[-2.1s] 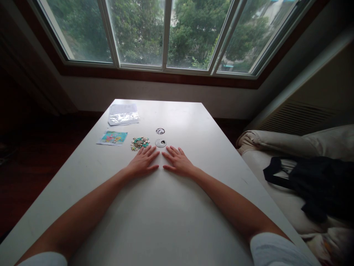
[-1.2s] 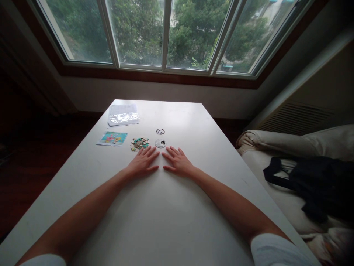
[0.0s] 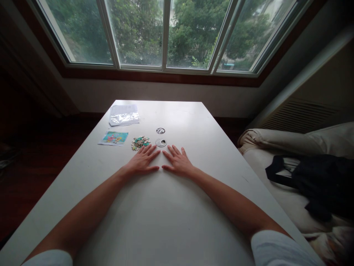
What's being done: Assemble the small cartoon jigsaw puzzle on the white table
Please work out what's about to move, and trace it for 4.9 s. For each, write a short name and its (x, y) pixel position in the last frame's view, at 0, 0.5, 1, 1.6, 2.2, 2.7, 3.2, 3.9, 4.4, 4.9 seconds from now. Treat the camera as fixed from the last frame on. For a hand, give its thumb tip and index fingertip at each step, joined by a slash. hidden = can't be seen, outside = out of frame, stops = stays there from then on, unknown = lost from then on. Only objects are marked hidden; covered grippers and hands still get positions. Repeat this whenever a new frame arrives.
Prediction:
pile of colorful jigsaw pieces: (141, 143) (141, 143) (141, 143) (141, 143) (141, 143) (141, 143) (141, 143) (145, 143) (154, 150) (162, 157)

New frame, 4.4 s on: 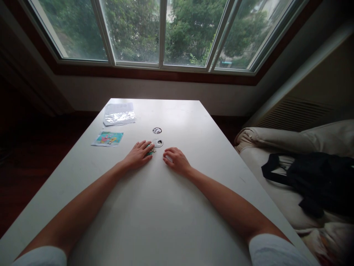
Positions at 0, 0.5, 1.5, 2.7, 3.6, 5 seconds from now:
pile of colorful jigsaw pieces: (148, 151) (157, 159) (155, 160) (150, 161) stops
left hand: (152, 156)/(155, 145) (159, 166)/(165, 152) (155, 155)/(156, 154) (150, 155)/(152, 153) (141, 145)/(143, 143) (144, 150)/(143, 149)
right hand: (164, 159)/(163, 157) (167, 152)/(165, 151) (162, 152)/(161, 151) (164, 152)/(164, 151) (165, 155)/(164, 152) (164, 155)/(163, 153)

